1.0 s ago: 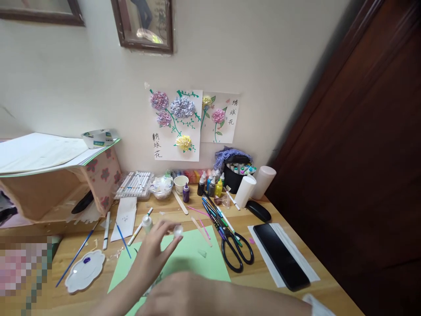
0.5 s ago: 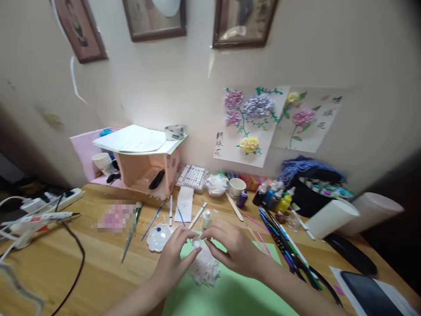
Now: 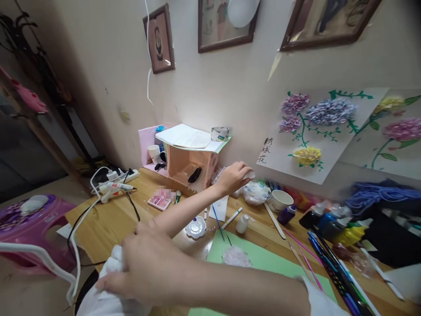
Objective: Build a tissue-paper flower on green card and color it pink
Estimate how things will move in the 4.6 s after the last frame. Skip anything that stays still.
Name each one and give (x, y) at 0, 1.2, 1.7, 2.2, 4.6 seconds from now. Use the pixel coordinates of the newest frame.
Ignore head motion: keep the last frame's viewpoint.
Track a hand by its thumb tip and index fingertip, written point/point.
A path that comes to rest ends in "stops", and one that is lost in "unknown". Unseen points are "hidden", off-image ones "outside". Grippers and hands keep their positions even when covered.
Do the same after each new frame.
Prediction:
small white tissue-paper piece: (250, 174) (250, 109) (248, 138) (240, 162) (270, 164)
left hand: (254, 179)/(252, 172) (252, 111)/(251, 104) (248, 144)/(250, 137) (246, 168)/(243, 160) unknown
right hand: (95, 284)/(128, 258) (110, 308)/(136, 285) unknown

